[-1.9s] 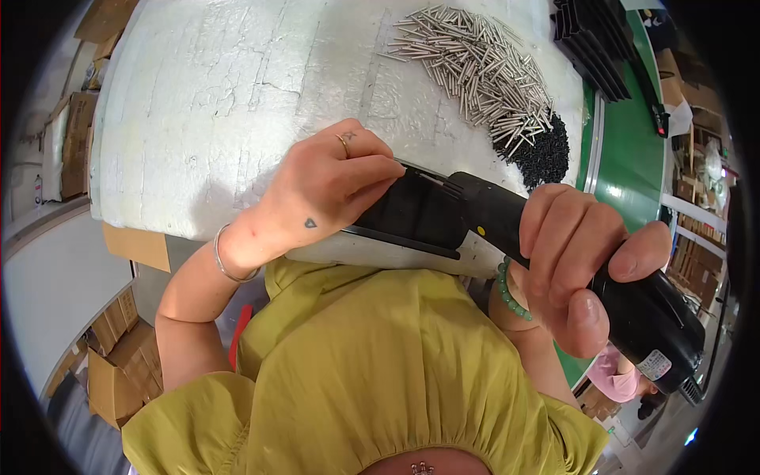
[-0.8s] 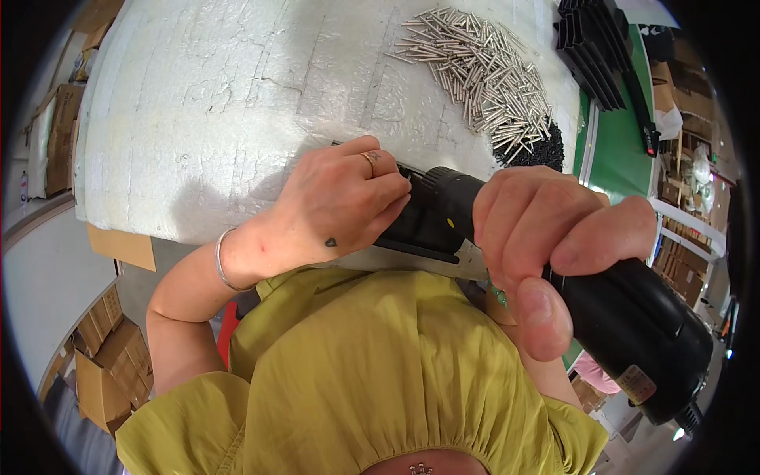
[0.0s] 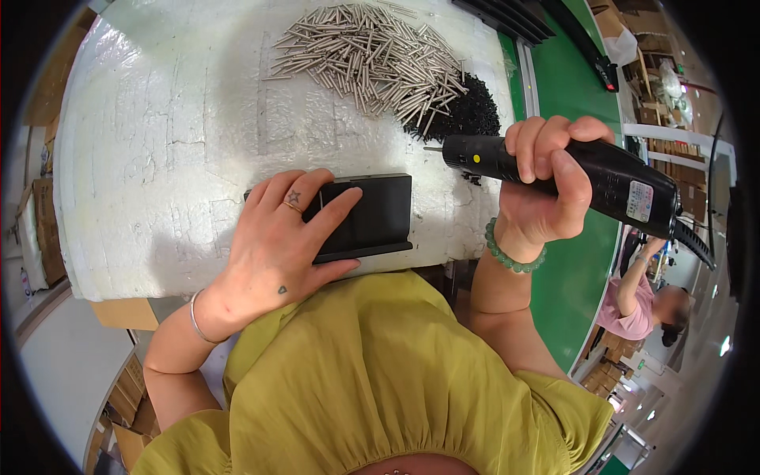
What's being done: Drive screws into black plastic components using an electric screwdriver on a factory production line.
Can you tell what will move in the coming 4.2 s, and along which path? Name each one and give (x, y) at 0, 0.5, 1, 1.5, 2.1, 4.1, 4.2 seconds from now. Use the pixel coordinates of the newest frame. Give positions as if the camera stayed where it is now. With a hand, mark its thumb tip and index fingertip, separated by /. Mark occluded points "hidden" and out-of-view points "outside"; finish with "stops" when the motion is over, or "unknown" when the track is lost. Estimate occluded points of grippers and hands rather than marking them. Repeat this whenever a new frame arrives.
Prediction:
black electric screwdriver: (564, 173) (578, 192) (583, 195) (596, 210) (587, 221) (485, 240) (485, 241)
left hand: (340, 262)/(352, 194) (386, 162)/(396, 140) (419, 150)/(430, 136) (431, 139)/(438, 128) (425, 153)/(428, 144) (319, 202)/(321, 197) (320, 202)/(321, 197)
right hand: (560, 158)/(584, 124) (592, 189)/(617, 148) (593, 196)/(620, 156) (621, 238)/(653, 199) (623, 259)/(653, 227) (489, 293)/(553, 236) (489, 291)/(552, 233)

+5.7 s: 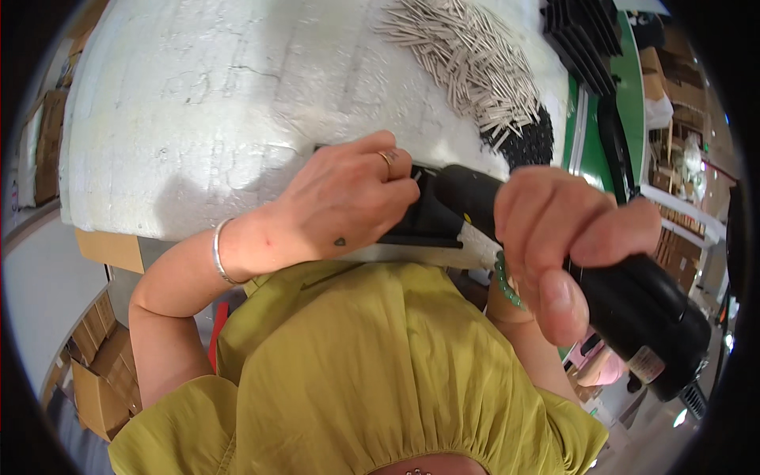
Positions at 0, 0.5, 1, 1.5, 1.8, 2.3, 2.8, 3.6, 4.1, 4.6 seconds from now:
black electric screwdriver: (570, 264) (604, 246) (603, 249) (612, 293) (606, 306) (616, 294) (643, 239) (639, 244) (639, 248) (629, 233)
black plastic panel: (398, 211) (401, 225) (391, 193) (391, 193) (391, 193) (391, 193) (176, 65) (143, 90) stops
stack of black plastic panels: (579, 53) (579, 53) (579, 53) (579, 53) (579, 53) (579, 53) (579, 53) (582, 47) (577, 49) (584, 37)
silver metal pin: (417, 177) (412, 199) hidden hidden hidden hidden hidden hidden hidden hidden
left hand: (395, 202)/(399, 198) (353, 261)/(406, 199) (374, 177)/(399, 147) (452, 185)/(476, 182) (460, 204)/(478, 193) (388, 227)/(448, 165) (238, 52)/outside (555, 21)/(543, 9) (560, 28)/(549, 23) (547, 2)/(542, 3)
right hand: (537, 286)/(594, 258) (614, 252)/(644, 221) (602, 250)/(634, 227) (626, 346)/(660, 319) (618, 378)/(651, 355) (617, 350)/(656, 325) (637, 237)/(653, 226) (638, 237)/(643, 226) stops

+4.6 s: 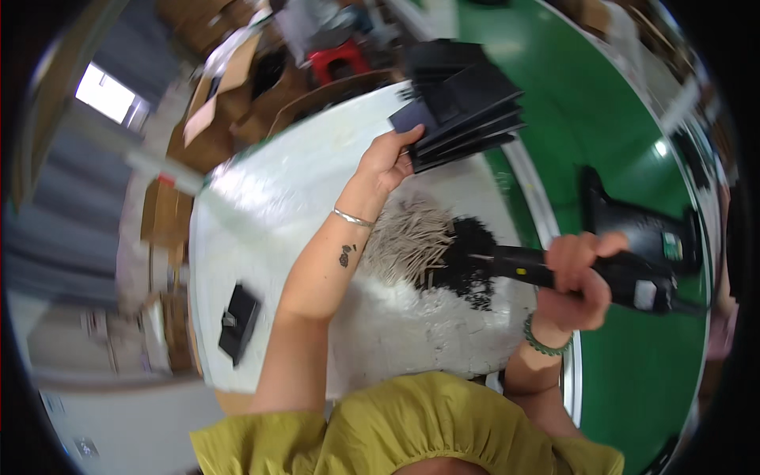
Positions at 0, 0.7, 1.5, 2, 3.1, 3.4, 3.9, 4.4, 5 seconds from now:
black electric screwdriver: (582, 274) (570, 270) (542, 282) (520, 295) (342, 358) (328, 355) (327, 353) (321, 365) (286, 358)
stack of black plastic panels: (457, 116) (282, 217) (281, 246) stops
black plastic panel: hidden hidden (342, 338) (355, 344) (350, 347) (350, 349) (349, 350) (352, 348) (358, 344)
left hand: (414, 125)/(415, 127) (257, 236)/(240, 239) (357, 358)/(356, 296) (384, 345)/(389, 307) (340, 344)/(336, 338) (345, 345)/(340, 337) (346, 342)/(339, 337) (349, 344)/(342, 339) (360, 349)/(351, 348)
right hand: (592, 273)/(606, 243) (582, 257)/(588, 232) (567, 274)/(571, 239) (550, 296)/(551, 255) (349, 390)/(338, 354) (337, 379)/(317, 345) (333, 384)/(313, 348) (316, 399)/(320, 378) (283, 384)/(285, 361)

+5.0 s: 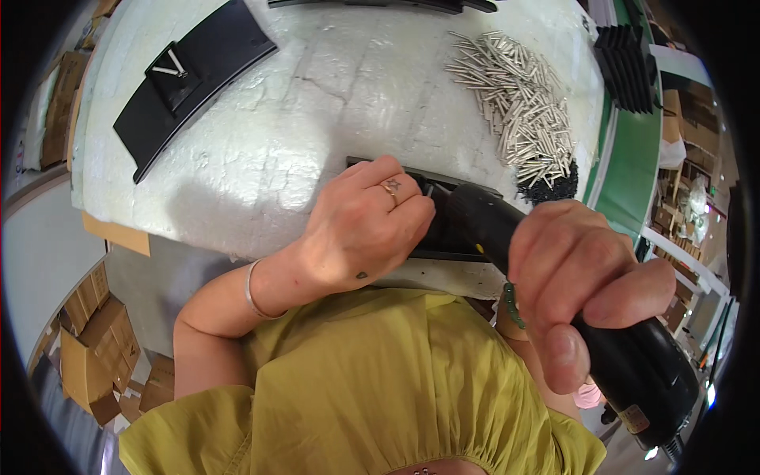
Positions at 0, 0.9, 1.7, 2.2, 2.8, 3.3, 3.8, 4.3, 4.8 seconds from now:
black electric screwdriver: (570, 297) (613, 293) (615, 281) (617, 316) (611, 293) (607, 262) (612, 283) (625, 302) (625, 301)
black plastic panel: (427, 214) (433, 231) stops
silver metal pin: (429, 192) (441, 223) stops
left hand: (407, 216)/(409, 214) (331, 287)/(339, 275) (240, 335)/(239, 333) (198, 320)/(199, 318) (259, 319)/(261, 316) (247, 333)/(252, 329) (473, 205)/(479, 190) (530, 193)/(542, 186) (532, 196)/(546, 189)
right hand: (525, 351)/(596, 315) (616, 292)/(640, 278) (623, 288)/(647, 269) (627, 320)/(648, 305) (616, 291)/(638, 276) (608, 251)/(631, 236) (620, 284)/(644, 269) (633, 315)/(658, 304) (633, 318)/(657, 307)

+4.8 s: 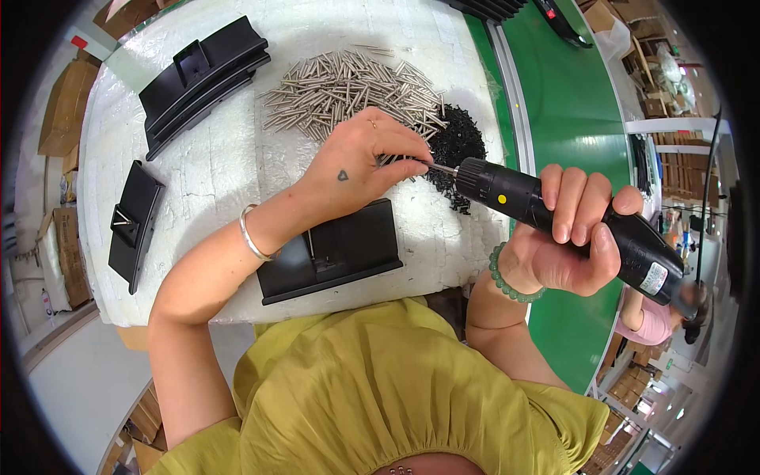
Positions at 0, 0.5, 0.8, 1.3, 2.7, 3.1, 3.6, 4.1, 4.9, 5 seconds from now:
black electric screwdriver: (574, 221) (564, 242) (561, 235) (556, 240) (424, 267) (411, 265) (373, 275) (513, 203) (525, 242) (522, 260)
left hand: (417, 170)/(427, 155) (418, 181)/(426, 169) (355, 131)/(360, 118) (331, 149)/(337, 147) (309, 246)/(316, 235) (310, 244)/(315, 234) (315, 251)/(319, 240) (321, 276)/(319, 243) (326, 221)/(334, 196) (355, 218)/(362, 192)
right hand: (602, 236)/(630, 200) (592, 274)/(619, 241) (589, 264)/(620, 225) (584, 268)/(621, 227) (452, 304)/(477, 262) (435, 302)/(460, 254) (361, 306)/(393, 264) (557, 212)/(570, 143) (567, 265)/(595, 213) (573, 299)/(604, 257)

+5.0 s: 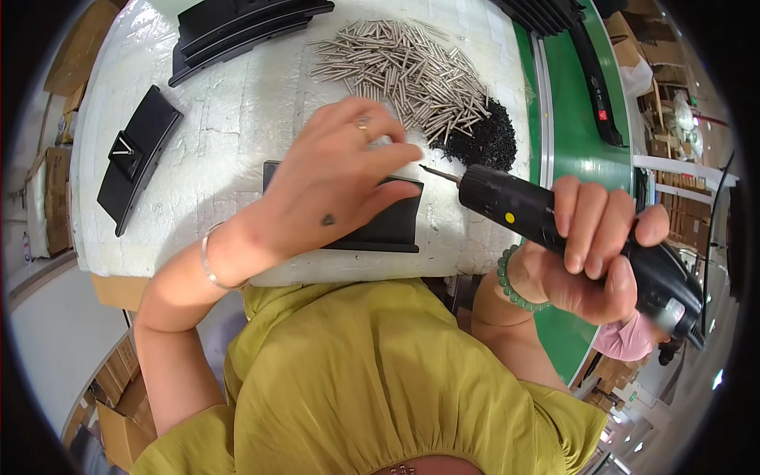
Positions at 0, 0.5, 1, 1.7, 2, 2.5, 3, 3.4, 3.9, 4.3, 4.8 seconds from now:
black electric screwdriver: (582, 235) (572, 269) (574, 244) (534, 214) (484, 205) (465, 197) (436, 189) (425, 197) (574, 181) (570, 182) (600, 221)
black plastic panel: (344, 211) (344, 211) (344, 211) (344, 211) (339, 215) (335, 213) (335, 210) (334, 209) (360, 228) (367, 224) (367, 224)
silver metal pin: hidden hidden hidden (333, 171) (331, 178) (327, 178) (335, 184) (332, 184) (353, 209) (353, 214) (352, 219)
left hand: (394, 183)/(409, 156) (410, 210)/(415, 197) (363, 111)/(371, 94) (318, 185)/(324, 175) (311, 195)/(321, 183) (312, 204)/(319, 190) (315, 217)/(331, 199) (325, 223)/(327, 207) (348, 269)/(380, 202) (385, 212)/(395, 171) (441, 161)/(441, 148)
right hand: (620, 274)/(649, 237) (598, 346)/(639, 301) (609, 298)/(646, 257) (573, 260)/(611, 206) (512, 250)/(553, 185) (487, 239)/(527, 171) (421, 223)/(473, 150) (382, 222)/(427, 150) (577, 166)/(597, 134) (576, 171)/(595, 139) (628, 253)/(654, 218)

